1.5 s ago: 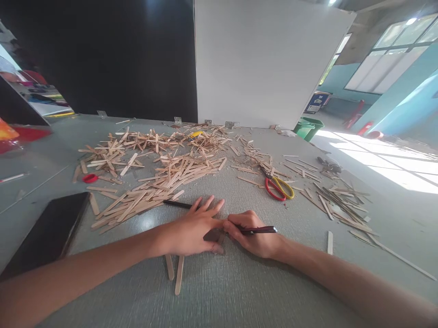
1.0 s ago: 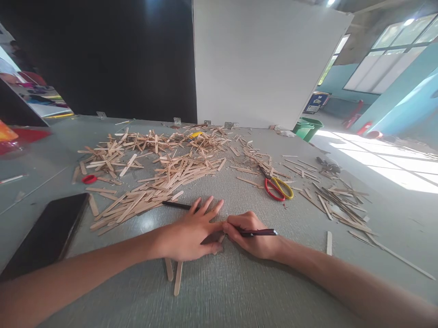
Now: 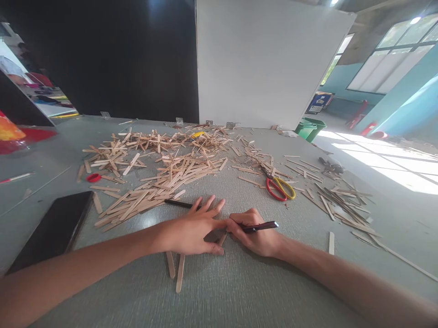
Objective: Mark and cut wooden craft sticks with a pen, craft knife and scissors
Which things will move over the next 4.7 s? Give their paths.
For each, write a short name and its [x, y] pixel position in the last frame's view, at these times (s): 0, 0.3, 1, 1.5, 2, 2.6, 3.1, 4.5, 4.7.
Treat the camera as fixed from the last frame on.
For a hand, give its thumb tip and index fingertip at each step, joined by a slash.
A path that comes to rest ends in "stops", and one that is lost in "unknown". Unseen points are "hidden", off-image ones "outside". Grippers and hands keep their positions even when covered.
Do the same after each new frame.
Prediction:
dark craft knife: [257, 227] [256, 226] [257, 226] [256, 222] [257, 229] [258, 226] [257, 227] [265, 205] [266, 204]
marked wooden craft stick: [222, 240] [223, 238] [222, 238] [223, 238] [223, 240] [222, 239] [222, 240] [228, 232] [228, 247]
black pen: [180, 203] [180, 203] [180, 203] [180, 203] [180, 203] [180, 203] [180, 203] [181, 204] [156, 206]
left hand: [221, 255]/[229, 232] [222, 256]/[231, 231] [221, 255]/[230, 231] [222, 256]/[234, 227] [221, 257]/[232, 230] [220, 257]/[233, 228] [220, 256]/[234, 225] [213, 236]/[216, 239] [210, 240]/[214, 245]
right hand: [226, 223]/[240, 236] [226, 222]/[239, 236] [226, 225]/[240, 239] [225, 220]/[236, 236] [224, 225]/[239, 239] [226, 222]/[240, 236] [226, 225]/[241, 236] [243, 189]/[243, 208] [243, 189]/[242, 208]

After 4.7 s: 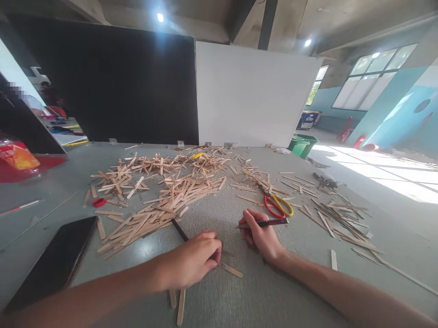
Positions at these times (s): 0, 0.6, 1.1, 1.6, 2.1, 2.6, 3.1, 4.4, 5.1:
dark craft knife: [264, 223] [263, 225] [263, 227] [262, 227] [266, 217] [280, 200] [255, 209] [243, 228] [238, 241]
marked wooden craft stick: [231, 270] [231, 227] [220, 227] [220, 228] [220, 221] [216, 211] [215, 210] [218, 212] [224, 232]
left hand: [213, 262]/[217, 268] [229, 243]/[232, 238] [216, 250]/[221, 222] [220, 251]/[222, 222] [219, 242]/[226, 218] [221, 224]/[222, 215] [220, 222]/[220, 212] [220, 228]/[221, 209] [231, 243]/[235, 233]
right hand: [242, 209]/[242, 228] [240, 211]/[241, 229] [238, 214]/[239, 232] [237, 214]/[238, 232] [250, 207]/[245, 193] [277, 199]/[257, 175] [253, 210]/[241, 199] [274, 244]/[244, 220] [264, 245]/[247, 246]

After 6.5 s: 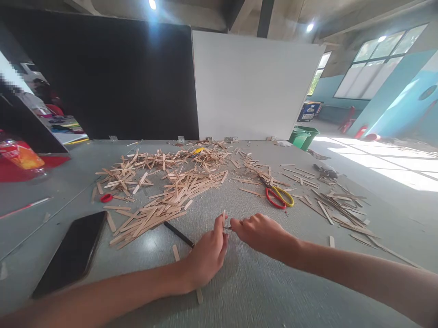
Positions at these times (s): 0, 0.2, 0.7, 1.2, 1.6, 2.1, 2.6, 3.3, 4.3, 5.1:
dark craft knife: [231, 229] [231, 230] [232, 229] [233, 228] [238, 224] [242, 226] [243, 226] [240, 220] [245, 213] [245, 223]
marked wooden craft stick: [224, 221] [224, 223] [226, 220] [229, 221] [233, 217] [238, 221] [238, 223] [234, 216] [234, 209] [240, 212]
left hand: [227, 234]/[229, 216] [227, 234]/[229, 218] [226, 234]/[228, 216] [229, 235]/[230, 216] [233, 227]/[234, 231] [235, 231]/[229, 249] [236, 232]/[229, 248] [234, 227]/[229, 244] [237, 219]/[234, 237] [237, 225]/[237, 243]
right hand: [244, 228]/[238, 228] [250, 229]/[242, 230] [248, 228]/[241, 230] [250, 228]/[241, 229] [262, 235]/[247, 231] [258, 227]/[252, 233] [252, 222]/[254, 234] [244, 220]/[246, 235] [245, 213]/[247, 226] [247, 222]/[246, 239]

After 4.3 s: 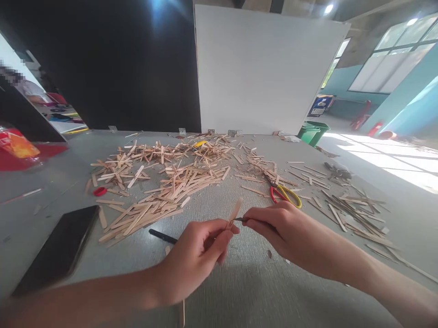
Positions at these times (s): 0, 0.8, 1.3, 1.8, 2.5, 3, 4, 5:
dark craft knife: [246, 220] [246, 235] [263, 222] [269, 213] [273, 220] [274, 220] [270, 250] [252, 251]
marked wooden craft stick: [233, 216] [241, 221] [232, 212] [227, 206] [238, 221] [241, 235] [229, 219] [236, 227]
left hand: [236, 229]/[232, 250] [236, 238]/[236, 260] [232, 229]/[236, 223] [221, 220]/[225, 230] [229, 224]/[230, 234] [232, 230]/[238, 254] [224, 238]/[230, 217] [234, 246]/[242, 226]
right hand: [247, 221]/[248, 237] [249, 235]/[247, 255] [250, 220]/[248, 237] [254, 210]/[248, 222] [253, 216]/[246, 224] [254, 219]/[269, 242] [262, 249]/[242, 234] [265, 263]/[245, 242]

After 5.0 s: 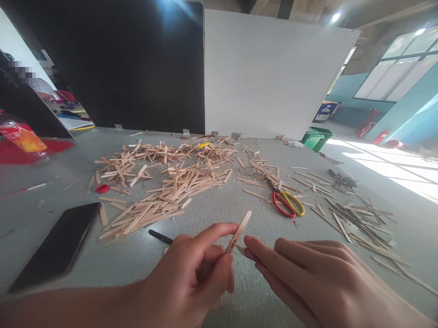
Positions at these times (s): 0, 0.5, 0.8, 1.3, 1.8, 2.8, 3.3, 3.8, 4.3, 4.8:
dark craft knife: [255, 258] [267, 272] [262, 272] [255, 271] [245, 267] [245, 270] [245, 270] [245, 261] [264, 226] [257, 246]
marked wooden craft stick: [238, 231] [226, 228] [228, 226] [219, 229] [211, 227] [210, 227] [212, 230] [213, 226] [219, 201] [226, 211]
left hand: [236, 252]/[244, 231] [229, 247]/[227, 241] [234, 250]/[230, 222] [228, 251]/[224, 233] [228, 246]/[218, 229] [222, 246]/[223, 222] [223, 251]/[224, 221] [226, 244]/[224, 214] [229, 222]/[230, 222] [231, 233]/[231, 213]
right hand: [268, 272]/[247, 248] [257, 267]/[239, 258] [246, 265]/[227, 250] [244, 267]/[220, 251] [238, 266]/[221, 238] [235, 267]/[215, 239] [234, 264]/[216, 242] [229, 256]/[217, 265] [263, 230]/[251, 203] [256, 251]/[240, 238]

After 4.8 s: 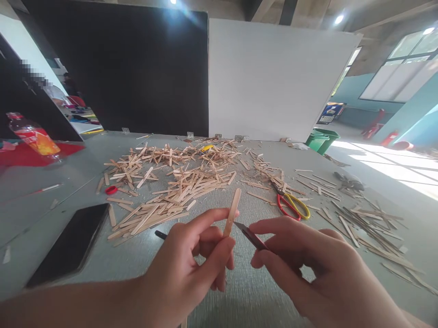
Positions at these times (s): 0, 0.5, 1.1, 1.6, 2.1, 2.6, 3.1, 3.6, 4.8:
dark craft knife: [263, 248] [262, 248] [266, 245] [265, 243] [264, 237] [261, 231] [267, 234] [242, 224] [239, 221]
marked wooden craft stick: [232, 213] [235, 218] [247, 228] [244, 228] [244, 220] [241, 212] [238, 209] stops
left hand: [238, 234]/[237, 214] [236, 238]/[241, 218] [238, 240]/[249, 237] [238, 238]/[245, 247] [239, 229]/[244, 239] [236, 219]/[242, 229] [237, 218]/[240, 223] [239, 218]/[242, 229] [237, 216]/[237, 228]
right hand: [262, 253]/[247, 239] [263, 250]/[245, 243] [264, 245]/[251, 239] [262, 241]/[250, 239] [260, 238]/[245, 229] [257, 233]/[246, 228] [259, 234]/[241, 229] [264, 245]/[243, 227] [259, 242]/[240, 227]

